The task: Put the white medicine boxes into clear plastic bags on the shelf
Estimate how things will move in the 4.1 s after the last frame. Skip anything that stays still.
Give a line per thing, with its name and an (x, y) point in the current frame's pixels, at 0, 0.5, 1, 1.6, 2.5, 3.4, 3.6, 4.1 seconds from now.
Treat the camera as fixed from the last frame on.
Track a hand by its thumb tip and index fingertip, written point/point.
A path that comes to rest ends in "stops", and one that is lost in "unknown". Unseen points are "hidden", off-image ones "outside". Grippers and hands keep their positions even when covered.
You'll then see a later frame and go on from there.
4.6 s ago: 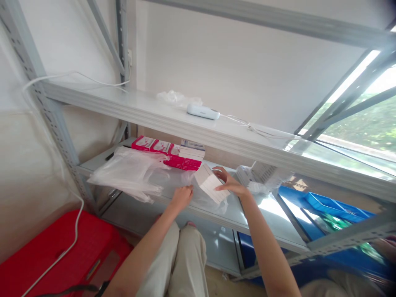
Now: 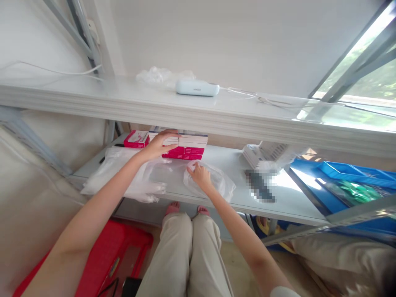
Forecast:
clear plastic bag: (210, 181) (212, 184) (226, 202) (225, 194) (219, 182) (216, 170) (217, 170) (220, 175)
right hand: (188, 169)/(195, 167) (205, 174)/(202, 173) (224, 185)/(226, 181) (235, 175)/(237, 172) (265, 171)/(264, 169) (224, 181)/(224, 173) (224, 180)/(222, 172) (229, 181)/(226, 173)

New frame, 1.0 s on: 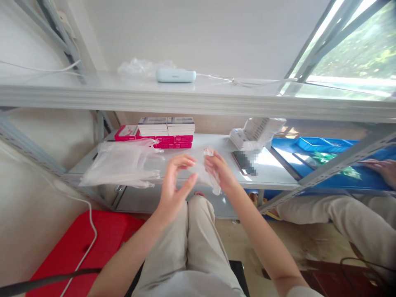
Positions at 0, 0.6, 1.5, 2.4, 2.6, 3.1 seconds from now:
clear plastic bag: (208, 171) (208, 166) (206, 161) (205, 153) (205, 152) (207, 156)
left hand: (198, 202)/(188, 180) (195, 160)/(186, 154) (182, 143)/(180, 145) (191, 151)/(189, 152) (203, 159)/(200, 164) (201, 157)/(200, 159)
right hand: (205, 157)/(208, 155) (215, 148)/(217, 146) (244, 147)/(244, 145) (212, 161)/(213, 155) (211, 160)/(210, 154) (215, 160)/(213, 154)

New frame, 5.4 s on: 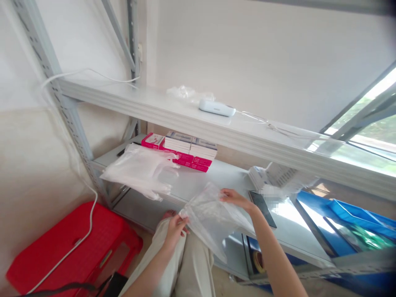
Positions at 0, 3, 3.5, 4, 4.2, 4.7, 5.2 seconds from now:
stack of white and blue medicine boxes: (259, 178) hidden (221, 199) (229, 201) (222, 194) stops
clear plastic bag: (265, 185) hidden (217, 201) (229, 196) (224, 190) (215, 199) (215, 203)
right hand: (221, 200)/(219, 198) (274, 163)/(270, 160) (229, 187)/(224, 185) (261, 198)/(258, 189) (225, 199)/(224, 194) (221, 217)/(217, 208) (241, 210)/(235, 203)

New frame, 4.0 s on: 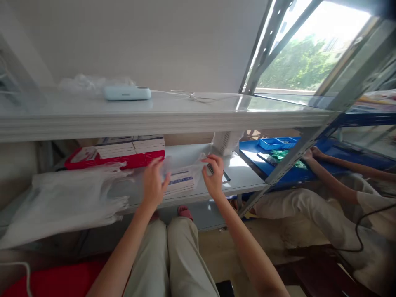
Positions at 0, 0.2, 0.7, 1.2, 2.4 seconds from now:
stack of white and blue medicine boxes: (179, 182) (175, 178) (175, 176) (175, 176) (172, 174)
clear plastic bag: (184, 176) (180, 171) (175, 182) stops
left hand: (165, 171)/(161, 161) (171, 181)/(173, 179) (173, 195)/(178, 187) (150, 194)/(151, 185) (161, 178)/(157, 169)
right hand: (204, 165)/(200, 159) (180, 180)/(178, 176) (183, 198)/(179, 191) (197, 182)/(193, 178) (178, 183)/(173, 165)

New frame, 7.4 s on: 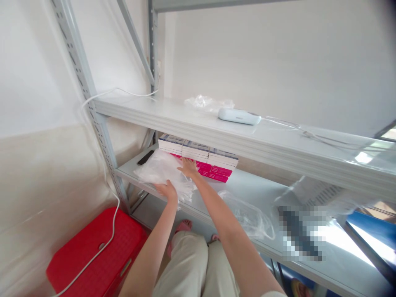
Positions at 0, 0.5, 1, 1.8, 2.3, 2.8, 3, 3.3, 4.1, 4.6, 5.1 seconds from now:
clear plastic bag: (249, 218) (249, 218) (238, 212) (246, 210) (251, 215) (243, 195) (239, 192) (249, 198) (238, 198) (240, 200) (239, 210)
right hand: (177, 167)/(180, 158) (224, 210)/(219, 199) (222, 209)/(219, 203) unknown

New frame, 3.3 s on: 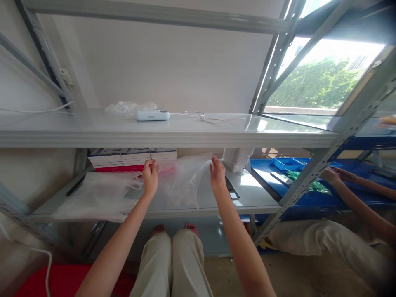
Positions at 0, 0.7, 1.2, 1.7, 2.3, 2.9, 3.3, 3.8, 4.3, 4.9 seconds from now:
clear plastic bag: (184, 180) (182, 184) (181, 185) (183, 193) (182, 200) (184, 200) (186, 198) (188, 196) (185, 200) (182, 200)
left hand: (156, 163)/(156, 164) (168, 188)/(167, 189) (177, 190)/(176, 197) (163, 205)/(163, 201) (161, 216)/(164, 208) (170, 180)/(168, 185) (170, 178)/(170, 179) (165, 177)/(165, 176) (164, 175)/(164, 175) (161, 218)/(160, 223)
right hand: (214, 160)/(211, 156) (193, 193)/(196, 182) (192, 196)/(192, 183) (215, 197)/(215, 194) (205, 186)/(202, 176) (208, 185)/(204, 182) (209, 180)/(205, 179) (211, 181)/(212, 182) (210, 193)/(210, 184) (212, 215)/(209, 209)

